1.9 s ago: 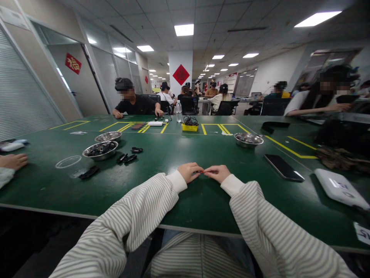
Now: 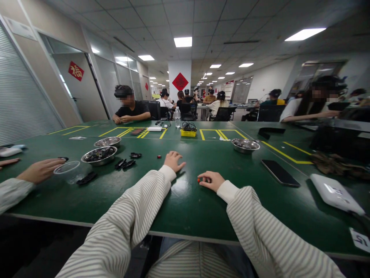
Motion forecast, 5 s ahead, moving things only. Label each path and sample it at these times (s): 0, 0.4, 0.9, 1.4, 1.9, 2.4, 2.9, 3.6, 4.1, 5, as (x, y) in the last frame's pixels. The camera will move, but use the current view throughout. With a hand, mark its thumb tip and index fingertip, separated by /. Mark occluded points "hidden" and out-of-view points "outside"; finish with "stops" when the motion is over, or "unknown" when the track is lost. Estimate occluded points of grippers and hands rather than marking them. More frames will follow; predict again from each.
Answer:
small orange cap: (198, 180) (200, 178) (202, 175) (203, 175) (197, 170) (179, 162) (163, 156) hidden hidden (205, 177)
small dark red and metal connector: (159, 157) (168, 158) (198, 174) (199, 175) hidden hidden hidden (158, 158) (158, 158) (185, 168)
left hand: (184, 164)/(182, 159) (168, 160)/(171, 158) (199, 178)/(201, 172) (200, 179)/(202, 173) (197, 173)/(199, 169) (164, 157)/(165, 156) (159, 158)/(159, 155) (173, 164)/(173, 163) (203, 185)/(202, 183) (186, 170)/(188, 166)
right hand: (200, 184)/(198, 179) (201, 184)/(199, 182) (202, 178)/(201, 176) (203, 178)/(201, 175) (202, 183)/(197, 170) (204, 178)/(201, 171) (204, 178)/(201, 174) (204, 179)/(200, 177) (202, 181)/(200, 178) (207, 180)/(203, 178)

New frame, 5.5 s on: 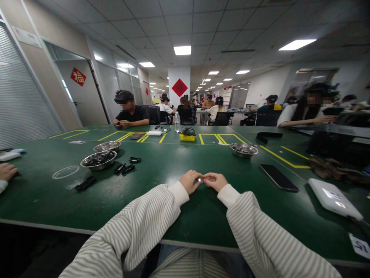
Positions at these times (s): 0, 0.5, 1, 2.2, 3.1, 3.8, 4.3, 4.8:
small orange cap: (204, 180) hidden hidden hidden hidden hidden (202, 189) hidden
small dark red and metal connector: (200, 180) (200, 178) (200, 179) hidden hidden (159, 162) (159, 162) hidden
left hand: (201, 182)/(203, 178) (202, 181)/(203, 178) (201, 181)/(203, 178) (162, 163)/(162, 161) (169, 163)/(171, 164) (184, 172)/(187, 172) (189, 170)/(190, 165) (172, 166)/(175, 164)
right hand: (204, 181)/(202, 178) (203, 179)/(204, 178) (203, 179)/(204, 178) (204, 181)/(201, 177) (204, 182)/(201, 179) (205, 181)/(201, 180) (203, 185)/(201, 183) (203, 187)/(204, 186)

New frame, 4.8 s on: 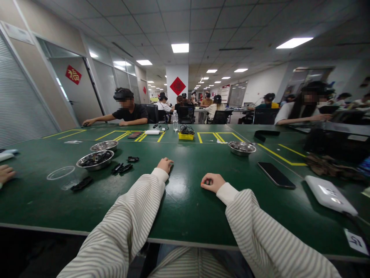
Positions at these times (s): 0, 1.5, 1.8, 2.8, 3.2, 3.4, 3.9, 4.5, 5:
left hand: (170, 165)/(173, 164) (199, 182)/(201, 178) (200, 181)/(200, 178) (200, 181)/(201, 178) (199, 180)/(200, 177) (200, 181)/(200, 178) (200, 180)/(200, 176) (170, 163)/(171, 162) (160, 162)/(161, 157)
right hand: (202, 186)/(202, 185) (202, 181)/(201, 178) (202, 181)/(200, 178) (202, 181)/(201, 179) (203, 179)/(201, 177) (203, 179)/(201, 178) (202, 178)/(201, 177) (202, 181)/(199, 180) (202, 182)/(199, 182)

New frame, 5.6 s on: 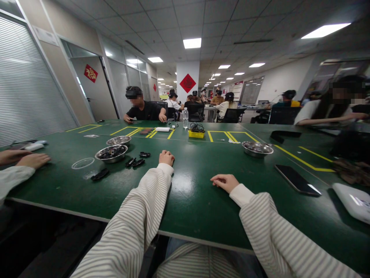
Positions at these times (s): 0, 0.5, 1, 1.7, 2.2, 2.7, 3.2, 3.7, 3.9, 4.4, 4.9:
small dark red and metal connector: hidden (168, 158) (168, 158) (188, 170) (207, 181) (208, 181) (208, 178) (209, 178) hidden hidden hidden
left hand: (174, 159)/(175, 160) (200, 175)/(202, 173) (186, 162)/(185, 157) (204, 181)/(207, 177) (208, 185)/(208, 181) (209, 184)/(209, 180) (210, 181)/(210, 177) (211, 180)/(212, 175) (211, 182)/(214, 177) (180, 160)/(181, 158) (171, 158)/(171, 155)

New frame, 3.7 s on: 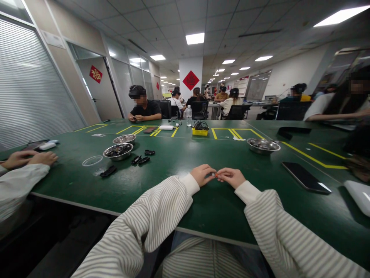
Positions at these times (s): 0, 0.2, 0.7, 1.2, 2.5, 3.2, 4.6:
small dark red and metal connector: (213, 175) hidden hidden hidden (174, 154) (193, 165) (213, 176)
left hand: (215, 177)/(216, 172) (216, 178)/(218, 173) (184, 157)/(185, 156) (175, 156)/(175, 152) (199, 164)/(198, 161) (194, 168)/(195, 166) (215, 179)/(214, 177)

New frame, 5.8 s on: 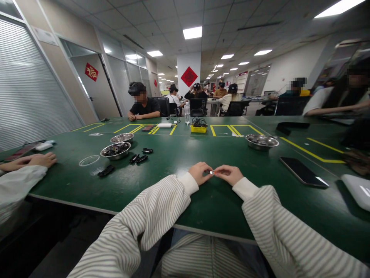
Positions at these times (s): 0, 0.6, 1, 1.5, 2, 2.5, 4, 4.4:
small dark red and metal connector: (211, 172) hidden hidden hidden (172, 153) hidden (210, 177) (209, 177)
left hand: (213, 175)/(212, 173) (209, 172)/(211, 170) (174, 154)/(175, 153) (177, 155)/(177, 151) (204, 171)/(203, 168) (184, 157)/(185, 151) (209, 179)/(210, 176) (210, 179)/(209, 177)
right hand: (215, 175)/(214, 172) (215, 175)/(213, 174) (216, 175)/(213, 176) (216, 175)/(213, 175) (218, 172)/(215, 172) (214, 181)/(212, 176) (215, 181)/(214, 180) (216, 181)/(216, 181)

